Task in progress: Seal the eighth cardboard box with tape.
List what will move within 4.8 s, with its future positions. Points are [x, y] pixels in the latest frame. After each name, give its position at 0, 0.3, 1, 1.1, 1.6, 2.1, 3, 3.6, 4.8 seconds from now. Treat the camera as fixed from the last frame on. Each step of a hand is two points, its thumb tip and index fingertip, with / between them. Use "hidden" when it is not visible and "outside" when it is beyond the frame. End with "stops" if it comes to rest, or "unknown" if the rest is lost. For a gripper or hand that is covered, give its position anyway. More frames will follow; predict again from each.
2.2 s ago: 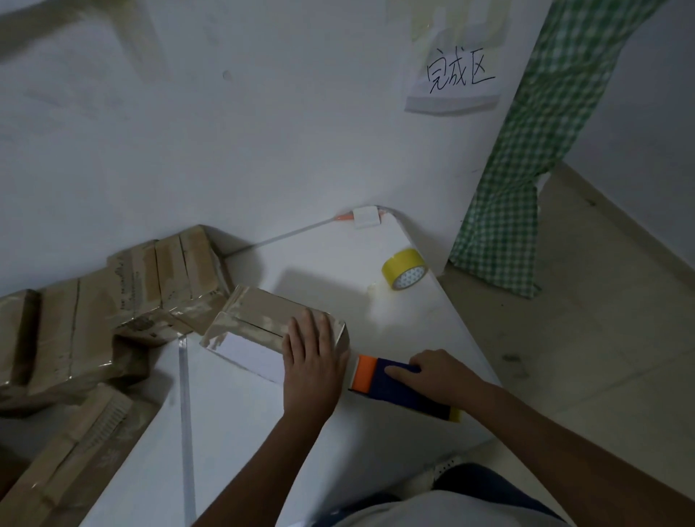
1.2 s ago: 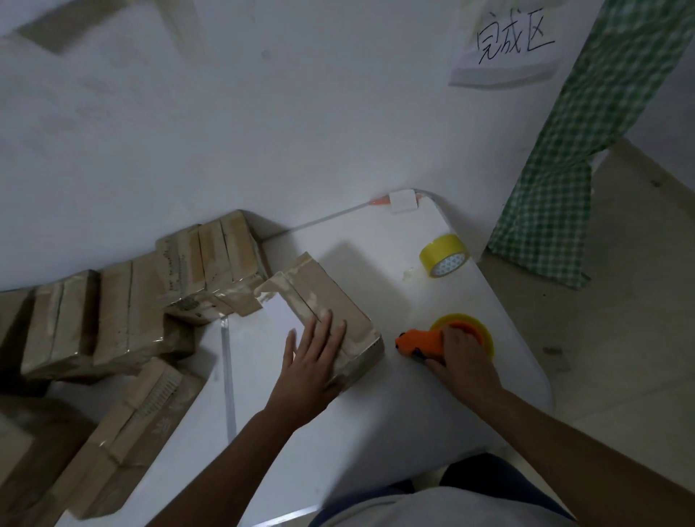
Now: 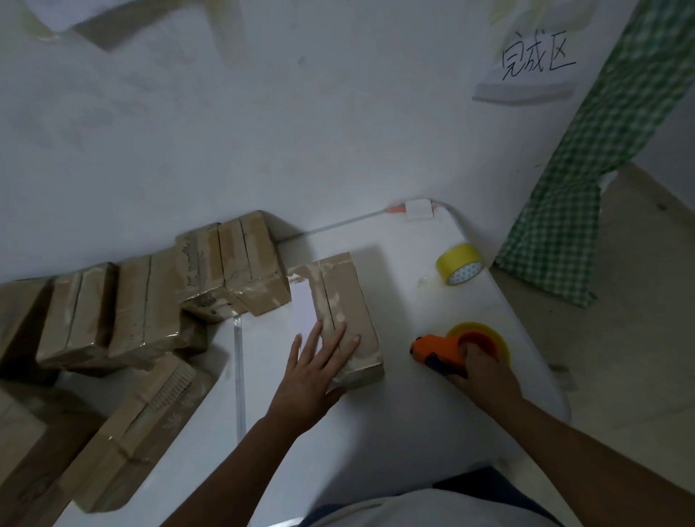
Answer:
small cardboard box with white label: [336, 319] [341, 312] [351, 292] stops
orange and blue tape dispenser: [459, 351] [462, 347] [455, 339] [453, 341] [445, 344] [469, 339] [441, 332] [424, 342] [462, 347]
left hand: [350, 386]/[353, 335] [352, 378]/[357, 329] [406, 301]/[420, 311] [409, 309]/[417, 314] [382, 321]/[390, 324] [298, 338]/[303, 341] [318, 330]/[295, 335] [282, 327]/[291, 332] [365, 317]/[373, 289]
right hand: [448, 369]/[463, 353] [466, 362]/[467, 335] [472, 339]/[468, 333] [469, 340]/[466, 335] [440, 330]/[469, 342] [443, 321]/[488, 331] [412, 315]/[451, 323] [403, 323]/[445, 334] [445, 329]/[482, 343]

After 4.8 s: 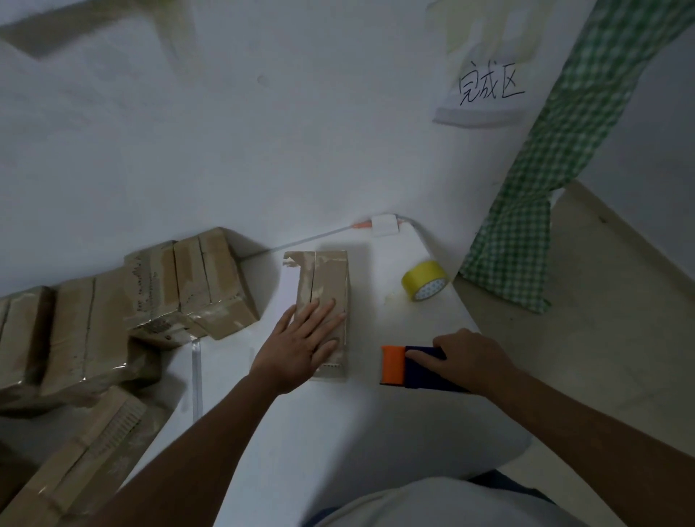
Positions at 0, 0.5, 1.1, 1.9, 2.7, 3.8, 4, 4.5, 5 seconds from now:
small cardboard box with white label: [314, 310] [308, 318] [300, 318] [302, 319] [302, 319] [300, 318] [299, 317] [299, 319] [306, 325]
orange and blue tape dispenser: [429, 368] [428, 365] [423, 354] [420, 349] stops
left hand: [331, 341]/[339, 311] [346, 347]/[348, 335] [347, 352]/[350, 345] [348, 352]/[350, 338] [342, 364]/[338, 329] [334, 380]/[333, 329] [333, 380]/[333, 330] [334, 382]/[333, 329] [319, 395]/[334, 342]
right hand: [412, 351]/[448, 363] [406, 349]/[438, 349] [397, 334]/[429, 343] [375, 341]/[369, 363] [377, 345]/[376, 348] [351, 341]/[348, 344] [348, 342]/[343, 343] [368, 368]/[351, 347] [336, 382]/[345, 362]

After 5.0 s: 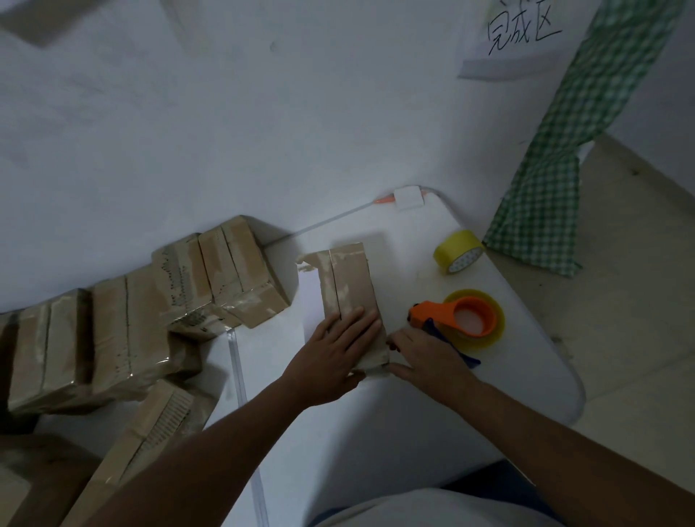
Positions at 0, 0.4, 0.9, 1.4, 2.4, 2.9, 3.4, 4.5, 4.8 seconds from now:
small cardboard box with white label: [342, 306] [340, 311] [328, 321] [329, 324] [335, 316] [339, 318] [338, 319] [355, 314] [351, 315]
orange and blue tape dispenser: [457, 322] [457, 322] [457, 322] [457, 322] [457, 322] [457, 322] [457, 322] [456, 321] [456, 336]
left hand: [362, 376]/[373, 321] [372, 375]/[377, 320] [267, 365]/[286, 365] [288, 371]/[296, 377] [304, 357]/[301, 350] [294, 373]/[305, 357] [309, 377]/[310, 342] [394, 345]/[364, 288] [311, 354]/[343, 311]
right hand: [380, 362]/[386, 341] [387, 374]/[385, 334] [324, 377]/[319, 332] [319, 377]/[323, 328] [325, 376]/[328, 330] [333, 379]/[329, 330] [333, 382]/[331, 331] [414, 337]/[423, 297] [408, 320]/[412, 281]

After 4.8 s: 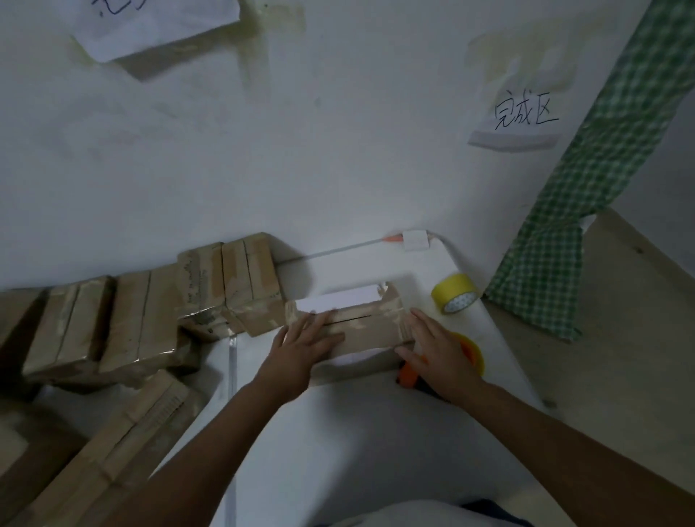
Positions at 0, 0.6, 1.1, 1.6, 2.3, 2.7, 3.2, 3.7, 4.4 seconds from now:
small cardboard box with white label: [347, 331] [347, 330] [338, 317] [338, 327] [350, 337] [347, 333] [351, 321] [351, 312] [351, 312]
orange and blue tape dispenser: [441, 366] [441, 363] [465, 378] [460, 380] [463, 378] [461, 380] [446, 367] [450, 359] [450, 363]
left hand: [306, 364]/[341, 328] [359, 367]/[370, 323] [340, 359]/[358, 313] [355, 354]/[348, 315] [338, 350]/[327, 313] [354, 396]/[360, 349] [348, 372]/[364, 332] [404, 313]/[418, 332] [389, 335]/[401, 341]
right hand: [399, 345]/[407, 310] [438, 380]/[441, 349] [482, 394]/[468, 364] [396, 309]/[406, 291] [433, 372]/[433, 362] [447, 408]/[455, 367] [455, 370]/[456, 356] [458, 352]/[458, 356] [442, 342]/[462, 360]

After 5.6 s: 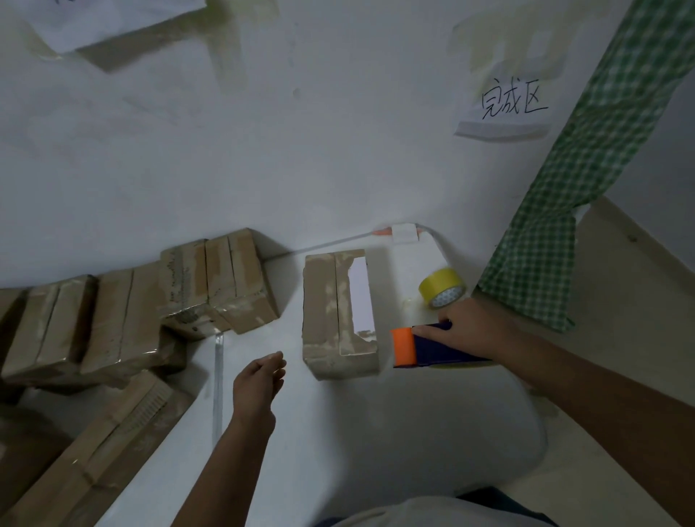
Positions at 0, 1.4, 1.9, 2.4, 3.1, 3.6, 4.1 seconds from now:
small cardboard box with white label: [339, 313] [339, 313] [339, 313] [329, 303] [331, 302] [323, 305] [321, 306]
orange and blue tape dispenser: [440, 347] [408, 361] [406, 361] [417, 360] [444, 366] [433, 360] [453, 349]
left hand: [279, 357]/[282, 356] [262, 347]/[273, 343] [294, 313]/[297, 286] [363, 339]/[374, 316] [362, 337]/[372, 325] [367, 339]/[366, 343] [367, 338]/[365, 340]
right hand: [413, 328]/[459, 332] [392, 340]/[429, 356] [390, 339]/[427, 356] [401, 343]/[434, 351] [423, 347]/[465, 358] [421, 350]/[440, 348] [443, 335]/[458, 343]

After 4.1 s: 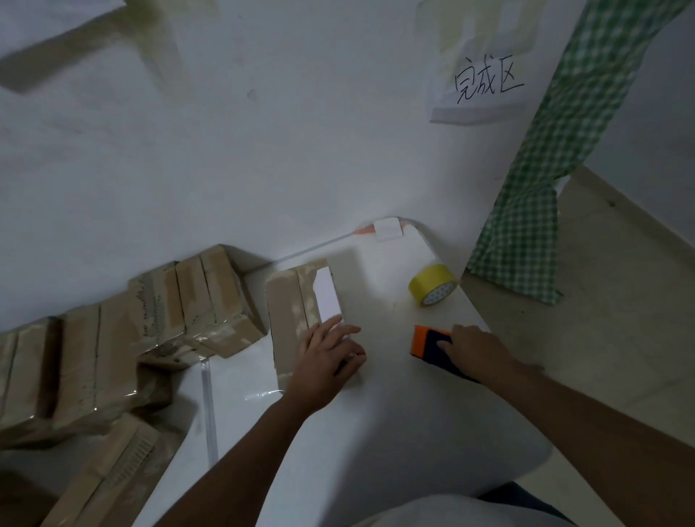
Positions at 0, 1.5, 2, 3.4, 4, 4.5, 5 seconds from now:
small cardboard box with white label: [308, 323] [313, 324] [313, 321] [312, 323] [317, 326] [314, 333] [322, 333]
left hand: [361, 355]/[359, 355] [350, 375]/[343, 335] [360, 379]/[347, 334] [345, 386]/[346, 338] [344, 393]/[349, 345] [294, 321]/[297, 303] [245, 391]/[270, 395]
right hand: [439, 338]/[455, 344] [399, 364]/[395, 370] [389, 352]/[384, 359] [364, 350]/[360, 333] [350, 380]/[353, 336] [332, 385]/[333, 334] [287, 397]/[291, 347]

